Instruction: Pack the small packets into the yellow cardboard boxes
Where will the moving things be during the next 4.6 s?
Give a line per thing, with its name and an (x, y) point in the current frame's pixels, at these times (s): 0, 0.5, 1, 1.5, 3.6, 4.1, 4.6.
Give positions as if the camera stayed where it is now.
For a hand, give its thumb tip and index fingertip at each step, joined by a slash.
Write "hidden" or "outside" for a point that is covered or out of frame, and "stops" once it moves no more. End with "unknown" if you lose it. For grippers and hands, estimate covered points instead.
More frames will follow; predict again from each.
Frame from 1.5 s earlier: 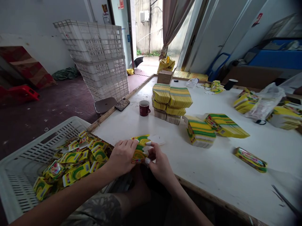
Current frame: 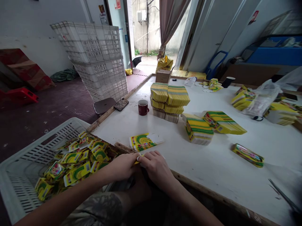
yellow cardboard box: (137, 161) (138, 156) (140, 156) (140, 158) (146, 158) (139, 154) (136, 150)
left hand: (137, 167)/(140, 161) (140, 168)/(140, 155) (142, 162)/(139, 141) (143, 152)/(144, 146) unknown
right hand: (140, 162)/(138, 162) (140, 162)/(136, 165) (149, 150)/(141, 144) (150, 149)/(146, 146) (145, 159)/(144, 145) (145, 161)/(142, 149) (145, 156)/(148, 137)

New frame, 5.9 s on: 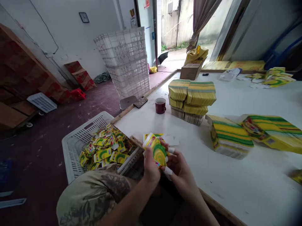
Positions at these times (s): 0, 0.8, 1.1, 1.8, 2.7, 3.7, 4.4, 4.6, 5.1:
yellow cardboard box: (157, 151) (157, 162) (159, 168) (160, 171) (159, 169) (117, 156) stops
yellow cardboard box: (159, 137) (159, 137) (159, 137) (159, 137) (159, 137) (152, 139) (146, 155) (150, 158) (156, 169)
right hand: (163, 167)/(167, 151) (171, 167)/(162, 166) (168, 162)/(171, 145) (160, 176)/(155, 156) (166, 175)/(159, 168) (161, 152)/(160, 137) (163, 159)/(158, 157) (167, 161)/(158, 161) (159, 160)/(156, 149)

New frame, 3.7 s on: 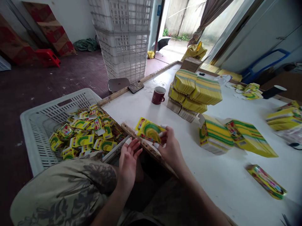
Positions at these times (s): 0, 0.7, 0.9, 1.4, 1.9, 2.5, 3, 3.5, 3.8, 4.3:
yellow cardboard box: (150, 131) (145, 149) (150, 152) (155, 164) (153, 164) (147, 159) (106, 135) (106, 145) stops
yellow cardboard box: hidden (153, 132) (153, 132) (153, 132) (153, 132) (153, 132) (153, 132) (151, 130) (130, 151) (147, 151)
left hand: (126, 150)/(132, 140) (138, 146)/(137, 142) (142, 165)/(133, 133) (155, 170)/(154, 150) (152, 170)/(153, 152) (147, 168)/(144, 151) (116, 141)/(117, 140) (133, 146)/(134, 141) (121, 146)/(136, 141) (141, 147)/(141, 143)
right hand: (157, 145)/(159, 129) (162, 154)/(157, 151) (166, 156)/(157, 155) (163, 157)/(155, 142) (154, 160)/(149, 144) (157, 167)/(150, 157) (157, 141)/(158, 127) (162, 141)/(162, 127) (142, 170)/(144, 147) (157, 155)/(154, 153)

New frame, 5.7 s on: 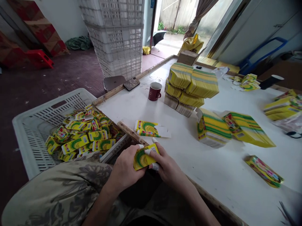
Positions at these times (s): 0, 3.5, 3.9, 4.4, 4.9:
yellow cardboard box: (149, 129) (146, 154) (103, 128) hidden hidden
left hand: (145, 165)/(142, 148) (148, 160)/(141, 142) (106, 138)/(102, 136) (125, 143)/(121, 137) (135, 146)/(133, 141)
right hand: (152, 163)/(147, 151) (155, 158)/(147, 157) (160, 131)/(161, 121) (161, 134)/(156, 125) (163, 132)/(160, 127)

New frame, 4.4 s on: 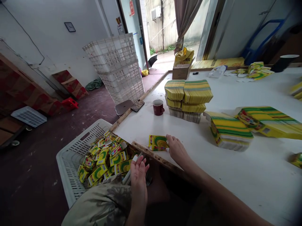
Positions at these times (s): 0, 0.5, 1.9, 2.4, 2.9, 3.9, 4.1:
yellow cardboard box: (159, 143) (161, 139) (155, 156) (164, 172) (168, 177) (162, 172) (154, 166)
left hand: (140, 161)/(136, 156) (149, 163)/(147, 159) (136, 161)/(135, 154) (171, 180)/(158, 160) (171, 186)/(165, 162) (164, 181)/(156, 163) (158, 173)/(146, 157)
right hand: (173, 147)/(167, 138) (174, 144)/(170, 140) (174, 158)/(164, 156) (166, 163)/(165, 149) (165, 163)/(159, 158) (170, 180)/(165, 173) (165, 174)/(163, 151)

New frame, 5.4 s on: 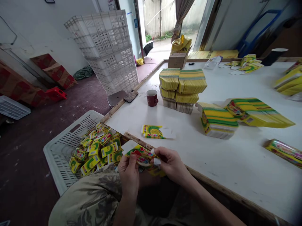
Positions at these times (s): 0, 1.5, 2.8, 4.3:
yellow cardboard box: (141, 156) (151, 162) hidden hidden
yellow cardboard box: (154, 132) (154, 132) (130, 160) (152, 157)
left hand: (134, 153)/(132, 151) (155, 171)/(148, 153) (118, 157)/(131, 152) (151, 165)/(145, 150)
right hand: (152, 159)/(151, 159) (160, 168)/(151, 165) (138, 179)/(140, 157) (161, 157)/(151, 143)

